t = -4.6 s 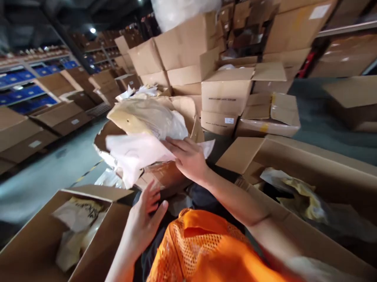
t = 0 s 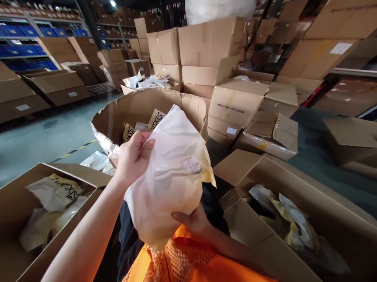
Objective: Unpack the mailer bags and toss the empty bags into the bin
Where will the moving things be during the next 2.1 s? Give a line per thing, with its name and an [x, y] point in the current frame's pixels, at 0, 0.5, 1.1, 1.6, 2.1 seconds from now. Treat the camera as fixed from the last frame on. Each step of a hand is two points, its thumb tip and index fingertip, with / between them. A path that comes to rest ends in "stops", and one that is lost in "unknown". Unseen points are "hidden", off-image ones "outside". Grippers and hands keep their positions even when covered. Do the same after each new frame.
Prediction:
pinkish white and yellow mailer bag: [170, 174] [171, 170] [178, 171] [85, 212] hidden
large rounded cardboard box: [146, 127] [146, 127] [146, 127] [146, 127] [135, 133]
left hand: [151, 141]/[151, 138] [153, 139]/[153, 136] [149, 164]/[148, 152] [53, 238]/[66, 235] unknown
right hand: [174, 219]/[173, 197] [175, 226]/[175, 195] [179, 216]/[179, 194] [171, 166]/[170, 154] [170, 183]/[174, 178]

